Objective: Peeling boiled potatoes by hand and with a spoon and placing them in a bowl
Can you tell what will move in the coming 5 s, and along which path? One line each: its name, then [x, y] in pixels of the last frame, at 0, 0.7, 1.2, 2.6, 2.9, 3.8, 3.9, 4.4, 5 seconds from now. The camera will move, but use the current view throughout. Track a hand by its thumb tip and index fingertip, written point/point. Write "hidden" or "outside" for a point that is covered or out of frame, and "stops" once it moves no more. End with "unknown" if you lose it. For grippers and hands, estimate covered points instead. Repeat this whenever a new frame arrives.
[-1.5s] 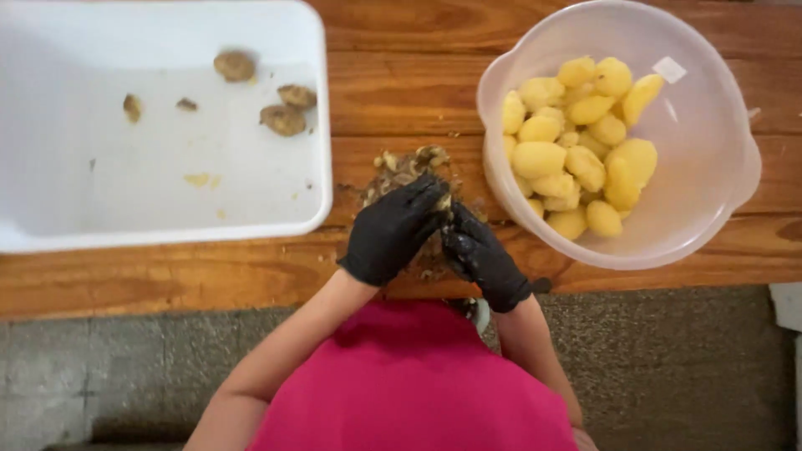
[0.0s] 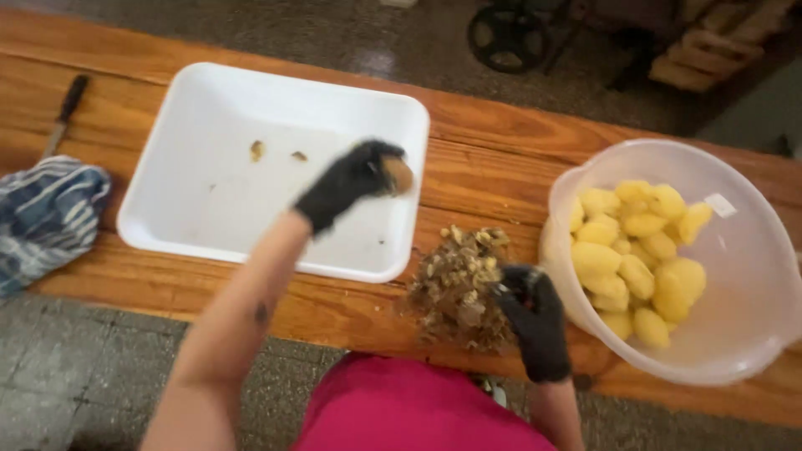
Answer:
small oval potato: [396, 175] [518, 291] [518, 286] [506, 271] [498, 272] [495, 277] stops
metal spoon: [529, 286] [540, 299] [540, 287] [554, 286] [542, 282] [547, 280] [538, 280] [549, 275] [517, 292]
left hand: [390, 182]/[400, 151] [492, 284]/[505, 268] [488, 290]/[499, 275] [494, 278]/[497, 249] [491, 289]/[491, 252] [487, 288]/[488, 249] [487, 289]/[488, 253] [492, 291]/[496, 257] [474, 285]/[502, 258]
right hand: [498, 289]/[512, 264] [494, 295]/[510, 285] [504, 287]/[512, 277] [515, 278]/[520, 273] [493, 284]/[509, 271] [511, 276]/[513, 271] [502, 278]/[512, 270] [511, 282]/[510, 278] [497, 285]/[505, 272]

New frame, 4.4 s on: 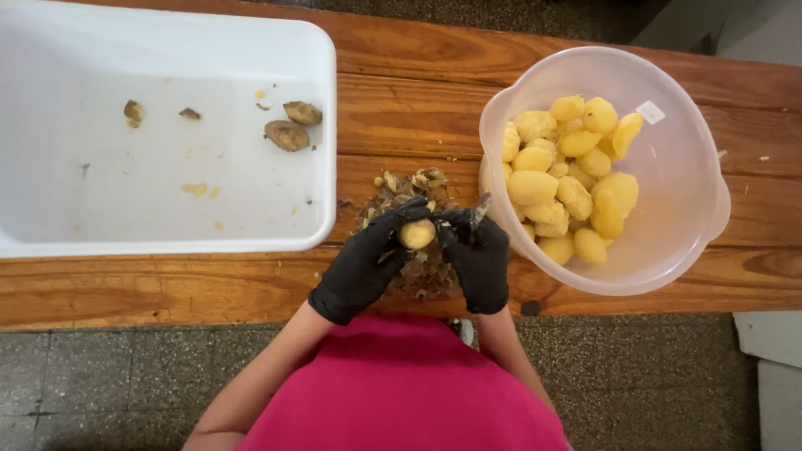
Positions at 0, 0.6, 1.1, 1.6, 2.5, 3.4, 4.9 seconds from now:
small oval potato: [417, 233] [413, 229] [395, 220] [397, 208] [398, 204] [409, 217] [402, 218]
metal spoon: [480, 212] [450, 235] [453, 210] [442, 199] [428, 240] [435, 239] [446, 241]
left hand: [419, 240]/[418, 203] [401, 235]/[425, 203] [402, 244]/[391, 195] [389, 209]/[392, 192] [398, 221]/[390, 182] [398, 231]/[403, 196] [395, 221]/[396, 200]
right hand: [443, 225]/[442, 221] [428, 231]/[435, 216] [428, 231]/[439, 216] [444, 227]/[453, 190] [433, 249]/[430, 222] [417, 243]/[430, 222] [426, 253]/[436, 233]

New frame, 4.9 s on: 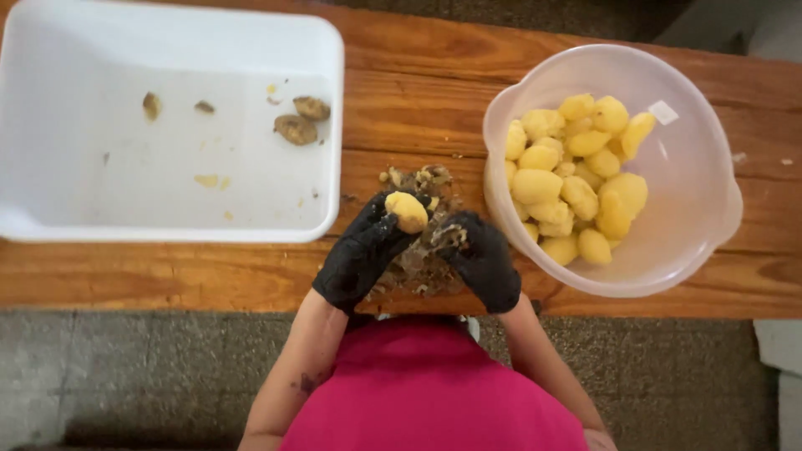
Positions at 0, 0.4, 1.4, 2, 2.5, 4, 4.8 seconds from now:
small oval potato: [406, 212] [403, 215] [411, 210] [414, 210] [412, 212] [386, 224] [418, 213]
metal spoon: [449, 236] [446, 232] [460, 216] [457, 205] [474, 212] [456, 229] [472, 235]
left hand: [398, 215]/[401, 194] [388, 227]/[389, 192] [404, 228]/[396, 177] [394, 214]/[391, 171] [414, 227]/[404, 187] [390, 177]/[439, 187] [440, 201]/[446, 186]
right hand: [429, 247]/[439, 227] [414, 241]/[435, 217] [429, 236]/[443, 219] [418, 233]/[444, 202] [450, 220]/[456, 207] [436, 233]/[456, 212] [437, 245]/[465, 225]

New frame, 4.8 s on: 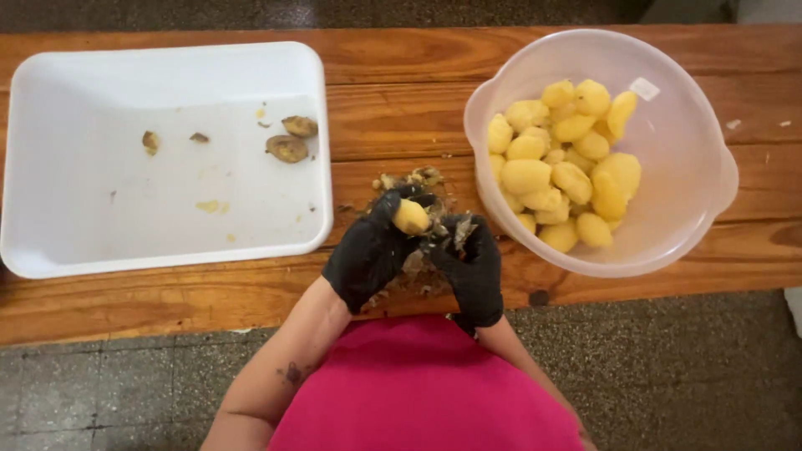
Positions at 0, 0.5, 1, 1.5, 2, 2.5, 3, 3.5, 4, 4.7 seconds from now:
small oval potato: [411, 217] [401, 220] [492, 188] [610, 146] stops
medium oval potato: [287, 149] [287, 149] [287, 149] [287, 149] [287, 149] [287, 149] [287, 149] [289, 148] [385, 226] [428, 242]
metal spoon: [462, 232] [448, 232] [439, 226] [432, 222] [448, 235] [440, 229] [464, 227] [447, 218] [440, 213] [464, 229]
left hand: [424, 201]/[430, 186] [401, 212]/[394, 200] [512, 172]/[513, 105] [444, 234]/[443, 193] [395, 226]/[406, 212] [425, 257]/[425, 223] [414, 228]/[411, 217] [313, 164]/[299, 139] [396, 243]/[380, 195] [407, 238]/[411, 221]
right hand: [429, 245]/[455, 223] [424, 224]/[437, 213] [435, 234]/[438, 222] [441, 255]/[443, 227] [443, 263]/[455, 233] [437, 280]/[430, 254] [476, 245]/[461, 236] [453, 228]/[444, 225] [403, 234]/[416, 208] [440, 252]/[449, 228]

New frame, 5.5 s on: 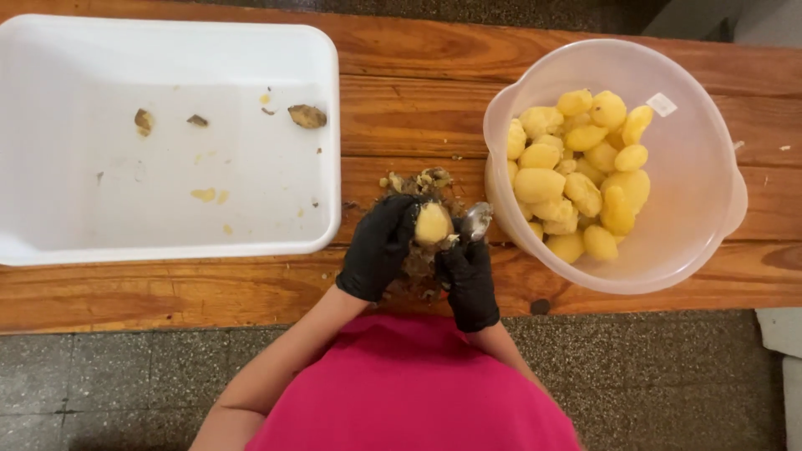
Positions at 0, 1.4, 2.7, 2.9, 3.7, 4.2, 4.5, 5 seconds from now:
medium oval potato: [432, 224] [429, 226] [405, 238] [409, 242] [409, 229] [397, 222] [402, 221] [392, 225]
metal spoon: [477, 222] [488, 228] [459, 230] [466, 243] [464, 224] [462, 204] [456, 210] [461, 215]
left hand: [417, 207]/[417, 198] [419, 233]/[411, 198] [420, 255]/[408, 192] [430, 256]/[414, 200] [418, 243]/[401, 207] [412, 248]/[396, 189] [412, 237]/[400, 188] [408, 235]/[396, 180]
right hand: [451, 223]/[455, 218] [445, 240]/[465, 231] [419, 242]/[425, 230] [440, 238]/[431, 223] [429, 230]/[430, 211] [436, 222]/[444, 207] [423, 226]/[430, 200] [434, 214]/[443, 203]

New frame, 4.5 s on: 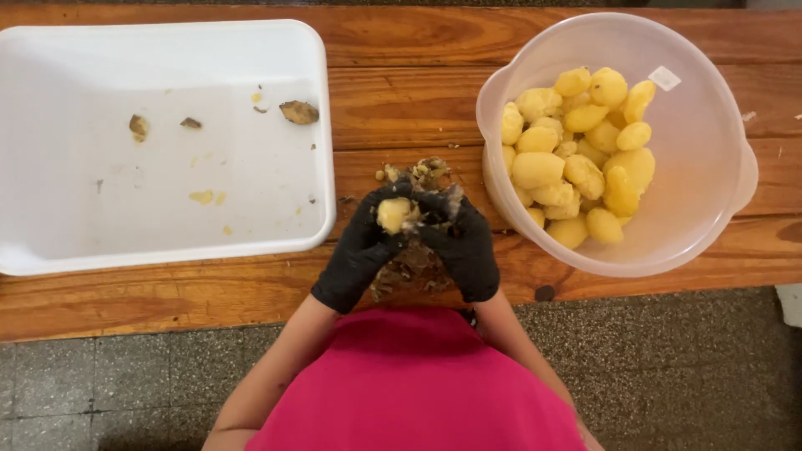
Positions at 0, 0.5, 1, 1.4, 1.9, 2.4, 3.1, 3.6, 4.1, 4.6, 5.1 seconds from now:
medium oval potato: [396, 215] [385, 220] [406, 200] [406, 205] [392, 216] [399, 220] [418, 222] [397, 217] [400, 214] [399, 208] [397, 204]
metal spoon: [452, 202] [458, 206] [471, 200] [485, 202] [458, 205] [451, 230] [475, 216] [424, 230] [416, 235] [451, 207] [433, 234]
left hand: [408, 231]/[394, 182] [402, 230]/[389, 174] [409, 204]/[398, 172] [400, 205]/[394, 174] [399, 236]/[385, 161] [404, 236]/[396, 161] [405, 214]/[412, 196] [384, 196]/[391, 181] [396, 208]/[398, 185] [399, 188]/[399, 171] [392, 182]/[394, 163]
right hand: [420, 219]/[426, 192] [431, 207]/[440, 195] [419, 207]/[430, 194] [437, 208]/[447, 197] [431, 216]/[434, 196] [416, 230]/[433, 201] [430, 234]/[437, 211] [408, 242]/[420, 206] [407, 243]/[414, 216] [408, 242]/[427, 202] [405, 234]/[420, 218]

